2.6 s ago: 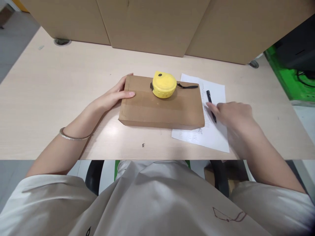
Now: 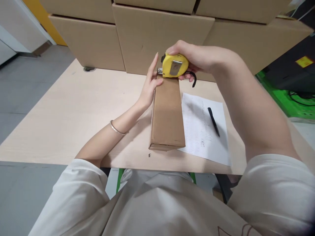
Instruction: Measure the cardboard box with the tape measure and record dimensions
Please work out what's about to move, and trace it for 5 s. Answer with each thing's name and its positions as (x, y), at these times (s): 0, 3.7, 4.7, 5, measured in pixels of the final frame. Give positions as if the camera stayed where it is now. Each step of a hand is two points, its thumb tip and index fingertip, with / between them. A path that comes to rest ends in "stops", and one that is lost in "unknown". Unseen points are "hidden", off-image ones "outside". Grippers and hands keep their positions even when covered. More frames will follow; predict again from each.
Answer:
small brown cardboard box: (167, 113) (165, 127) stops
yellow tape measure: hidden (166, 93) (196, 96) (166, 91)
left hand: (164, 77)/(161, 55) (150, 94)/(154, 93) (151, 95)/(153, 94) (151, 94)/(156, 94)

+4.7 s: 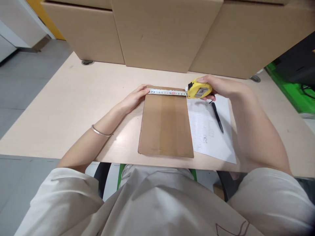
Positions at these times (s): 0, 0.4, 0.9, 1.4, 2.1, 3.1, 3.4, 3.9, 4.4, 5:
small brown cardboard box: (166, 122) (166, 122) (167, 121) (158, 106) (167, 115) (165, 114) (166, 115) (166, 115) (165, 121) (164, 114)
yellow tape measure: (199, 89) (167, 84) (184, 67) (214, 87) (157, 91) (214, 96) (212, 95) (207, 88) (141, 100) (168, 99)
left hand: (151, 89)/(153, 87) (151, 87)/(157, 88) (140, 156)/(133, 108) (114, 82)/(139, 89) (143, 102)/(142, 92) (141, 101)/(139, 82) (140, 103)/(136, 81) (141, 103)/(132, 81) (140, 111)/(139, 96) (137, 104)/(137, 86)
right hand: (193, 79)/(198, 93) (157, 72)/(165, 86) (180, 59)/(177, 73) (218, 72)/(206, 82) (148, 79)/(157, 95) (211, 90)/(211, 100) (208, 89)/(207, 100) (200, 84)/(207, 95) (137, 111)/(146, 98) (197, 99)/(207, 99)

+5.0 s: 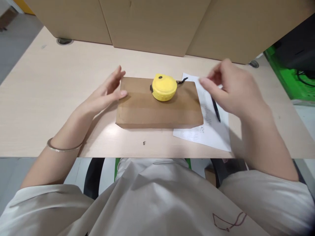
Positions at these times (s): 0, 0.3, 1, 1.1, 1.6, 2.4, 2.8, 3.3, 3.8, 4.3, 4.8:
black pen: (216, 109) (213, 102) (240, 116) (240, 117) (238, 121) (238, 121) (239, 122) (241, 120) (239, 119) (239, 119) (242, 119)
left hand: (127, 92)/(127, 71) (165, 136)/(176, 135) (204, 154)/(201, 131) (203, 154)/(200, 130) (201, 153)/(199, 131) (201, 151)/(202, 133) stops
right hand: (194, 85)/(205, 86) (207, 109)/(214, 115) (213, 111)/(221, 115) (212, 111)/(216, 117) (199, 123)/(209, 124) (200, 125)/(209, 125) (200, 124)/(210, 125) (202, 120)/(212, 124) stops

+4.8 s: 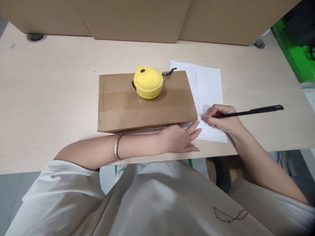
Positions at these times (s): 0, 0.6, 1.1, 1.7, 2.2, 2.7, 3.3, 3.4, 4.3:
black pen: (242, 113) (243, 113) (243, 112) (246, 113) (246, 113) (248, 112) (248, 112) (250, 107) (201, 100)
right hand: (196, 117)/(210, 121) (197, 117)/(211, 121) (197, 118)/(211, 121) (201, 117)/(213, 120) (200, 117)/(214, 121) (203, 117)/(214, 120) (202, 118)/(215, 120) (204, 114)/(219, 118) (174, 90)/(181, 74)

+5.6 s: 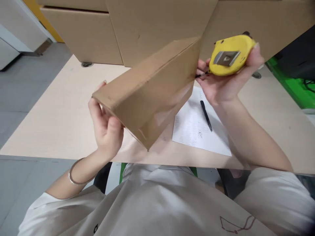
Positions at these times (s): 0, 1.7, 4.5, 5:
small brown cardboard box: (150, 90) (167, 113) hidden (164, 125)
yellow tape measure: (230, 56) (172, 55) (143, 85) (164, 83)
left hand: (113, 113)/(105, 86) (162, 71)/(156, 48) unknown
right hand: (256, 41)/(198, 59) (162, 39)/(167, 57) (133, 75)/(144, 85) (154, 79)/(161, 85)

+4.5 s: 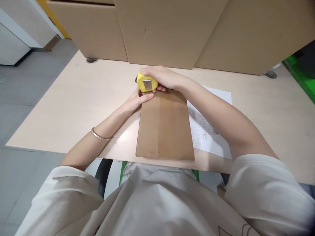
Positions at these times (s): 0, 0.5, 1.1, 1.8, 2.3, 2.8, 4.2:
small brown cardboard box: hidden (167, 124) (167, 125) (166, 124) (166, 122) (159, 107) (165, 116)
yellow tape measure: (147, 82) (169, 81) (198, 81) (188, 79) (164, 65) (214, 70) (163, 88)
right hand: (136, 71)/(148, 82) (159, 76)/(166, 83) (192, 75)/(191, 85) (181, 71)/(183, 82) (158, 61)/(164, 73) (216, 57)/(206, 67) (153, 85)/(164, 90)

